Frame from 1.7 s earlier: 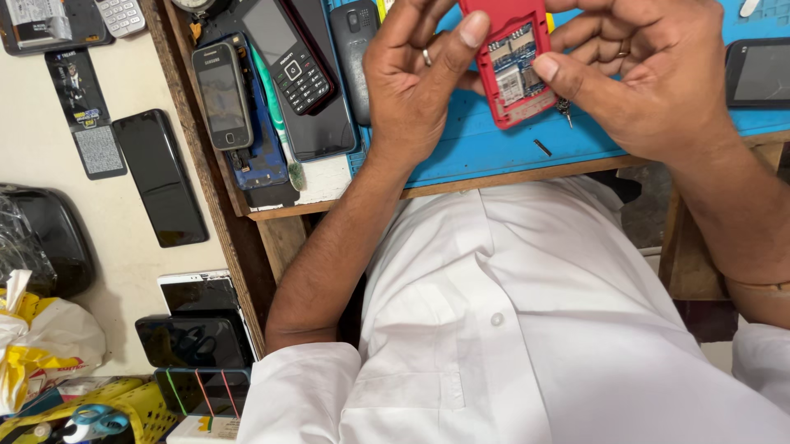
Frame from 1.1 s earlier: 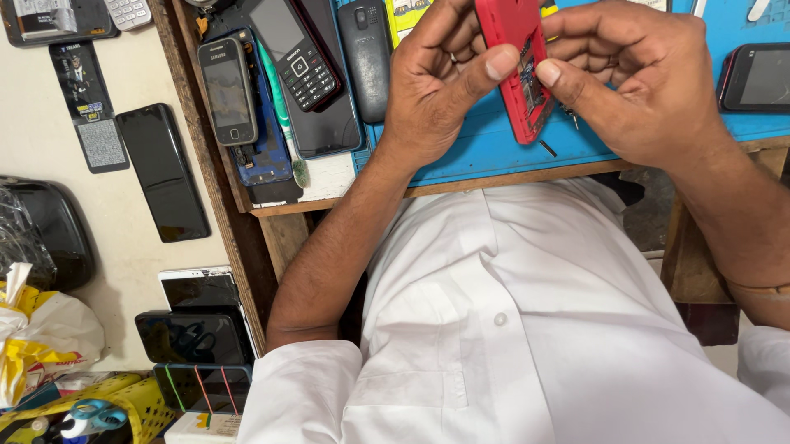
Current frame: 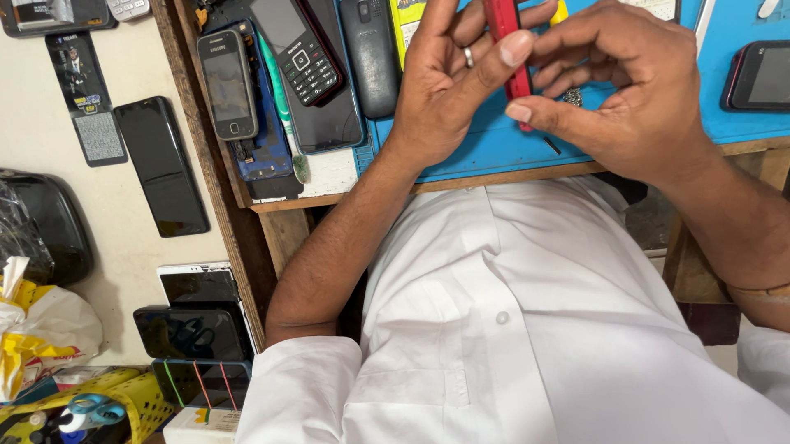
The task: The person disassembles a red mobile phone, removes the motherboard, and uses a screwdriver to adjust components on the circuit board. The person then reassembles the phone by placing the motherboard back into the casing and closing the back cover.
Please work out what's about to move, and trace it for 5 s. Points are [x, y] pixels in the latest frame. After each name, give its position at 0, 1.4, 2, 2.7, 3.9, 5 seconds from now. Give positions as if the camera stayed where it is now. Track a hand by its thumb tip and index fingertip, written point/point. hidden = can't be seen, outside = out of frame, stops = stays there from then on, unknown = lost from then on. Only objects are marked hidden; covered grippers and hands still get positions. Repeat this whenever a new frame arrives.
red phone housing: [509, 49] [494, 49] [491, 56] [495, 55] [507, 61] [527, 58]
black phone front cover with keypad: hidden [523, 55] [500, 60] [497, 65] [513, 74] hidden
left hand: [515, 50]/outside [519, 84]/outside [468, 28]/outside [470, 22]/outside [514, 47]/outside [545, 154]/outside
right hand: [513, 109]/[536, 48] [508, 138]/[558, 57] [515, 142]/[520, 30] [531, 97]/[515, 42] [529, 119]/[543, 54] [538, 97]/[557, 34]

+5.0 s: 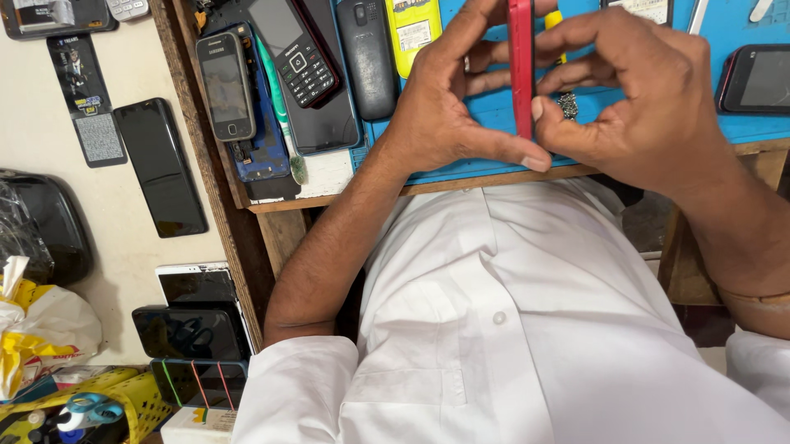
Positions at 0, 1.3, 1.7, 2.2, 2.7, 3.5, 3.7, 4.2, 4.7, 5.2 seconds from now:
red phone housing: [521, 62] [456, 35] [435, 30] [450, 40] [475, 42] [494, 40] [495, 38] [487, 38] [485, 42] [461, 44]
black phone front cover with keypad: hidden [559, 42] [504, 81] [500, 112] stops
phone motherboard with attached screen: hidden [455, 44] [436, 38] [459, 46] [495, 42] [513, 45] [513, 43] [530, 34] [539, 29] [556, 34]
left hand: [540, 156]/outside outside [378, 7]/[413, 1] [394, 16]/[443, 5] [441, 40]/outside [490, 66]/outside [495, 69]/[480, 1] [469, 41]/outside [467, 30]/outside [416, 7]/outside
right hand: [533, 100]/[551, 38] [597, 32]/[604, 10] [534, 95]/[523, 53] [515, 93]/[518, 59] [515, 84]/[530, 30] [515, 88]/[531, 39] [519, 86]/[530, 40] [543, 67]/[544, 43] [563, 29]/outside [588, 9]/[587, 17]

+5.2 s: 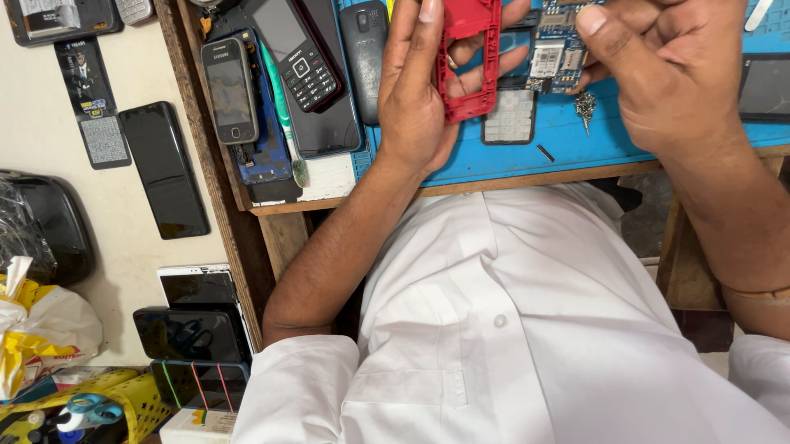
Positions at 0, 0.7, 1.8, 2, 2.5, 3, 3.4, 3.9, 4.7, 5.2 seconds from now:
red phone housing: [469, 47] [483, 55] [484, 111] stops
phone motherboard with attached screen: [560, 39] [552, 44] [519, 57] [511, 53] [515, 50] [518, 50] [531, 47] [545, 43] [544, 32] [509, 47]
left hand: [426, 10]/outside [466, 36]/outside [496, 46]/[480, 20] [481, 41]/[467, 18] [489, 36]/[484, 25] [492, 43]/[486, 25] [506, 51]/[493, 30] [473, 30]/[479, 27] [518, 60]/[522, 13] [463, 27]/[508, 8]
right hand: [592, 15]/[591, 24] [599, 22]/[588, 21] [554, 47]/[542, 14] [585, 27]/[571, 27] [576, 40]/[565, 40] [576, 46]/[569, 50] [591, 40]/[582, 41] [603, 25]/[595, 35] [589, 26]/[579, 30] [572, 34]/[568, 26]

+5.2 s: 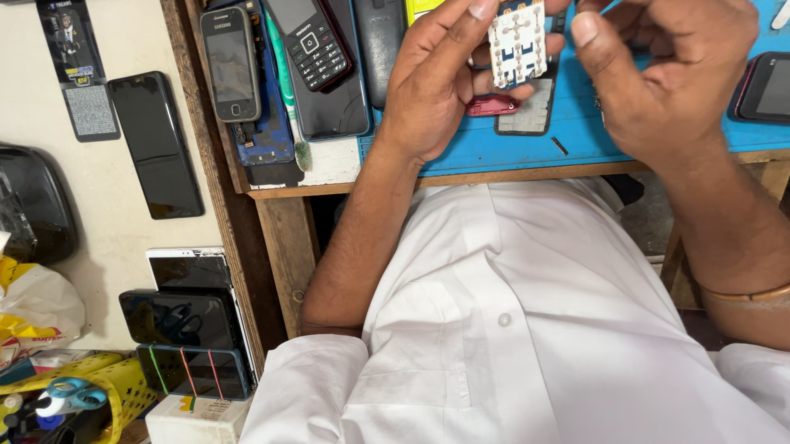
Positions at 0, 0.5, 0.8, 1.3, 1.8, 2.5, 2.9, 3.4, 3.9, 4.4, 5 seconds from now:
phone motherboard with attached screen: [518, 35] [527, 59] [532, 69] [530, 73] [532, 61] [545, 34] [521, 25] [527, 36] [523, 53] [526, 56] [539, 64]
left hand: [473, 11]/outside [501, 20]/[544, 30] [511, 29]/[553, 40] [508, 31]/[552, 50] [501, 22]/[549, 21] [561, 70]/[554, 2] [553, 50]/outside [532, 40]/outside [528, 49]/[524, 2] [513, 40]/[507, 11] [530, 53]/[520, 11]
right hand: [585, 23]/[581, 15] [597, 19]/[594, 25] [603, 8]/[601, 18] [607, 11]/[604, 26] [602, 10]/[605, 26] [586, 28]/[608, 4] [574, 38]/[582, 23] [584, 20]/[579, 15] [614, 9]/[618, 21] outside/[619, 18] [577, 25]/[599, 26]

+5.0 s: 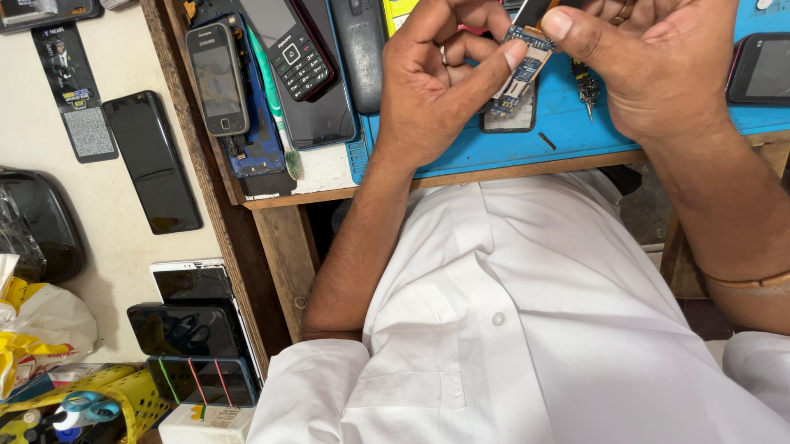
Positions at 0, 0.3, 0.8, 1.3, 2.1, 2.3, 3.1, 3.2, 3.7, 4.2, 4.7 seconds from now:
left hand: [512, 52]/[499, 11] [521, 58]/[513, 9] [521, 55]/[524, 21] [531, 58]/[532, 33] [527, 57]/[523, 35] [515, 46]/[511, 24] [516, 45]/[519, 27] [515, 42]/[518, 29] [520, 51]/[518, 9] [519, 49]/[516, 15] [531, 59]/[530, 26]
right hand: [558, 20]/[581, 20] [567, 19]/[590, 22] [563, 26]/[577, 24] [558, 38]/[567, 14] [572, 19]/[586, 29] [563, 24]/[585, 26] [552, 26]/[573, 24] [556, 28]/[571, 21] [570, 5]/[600, 43] [557, 28]/[582, 32] [568, 13]/[584, 36]

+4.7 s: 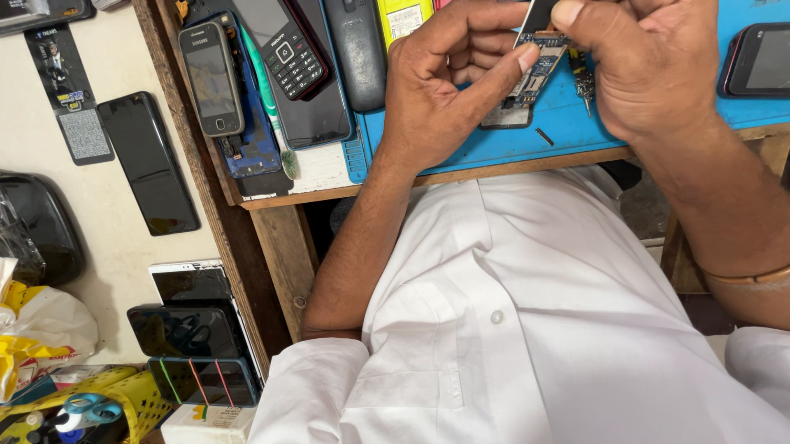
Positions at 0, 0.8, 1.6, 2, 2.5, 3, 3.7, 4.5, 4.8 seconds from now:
phone motherboard with attached screen: [535, 62] [497, 30] [504, 29] [502, 33] [501, 5] [498, 19] [496, 26] [513, 31] [520, 27]
left hand: [528, 54]/[527, 21] [462, 10]/[459, 20] [452, 7]/[467, 10] [452, 10]/[464, 12] [464, 5]/outside [458, 18]/outside [458, 27]/[467, 3] [478, 41]/[487, 20] [481, 40]/[490, 19]
right hand: [565, 7]/[581, 31] [544, 24]/[540, 19] [550, 26]/[557, 25] [544, 26]/[551, 26] [541, 37]/outside [542, 41]/[533, 4] [536, 44]/[529, 5] [545, 36]/outside [554, 27]/outside

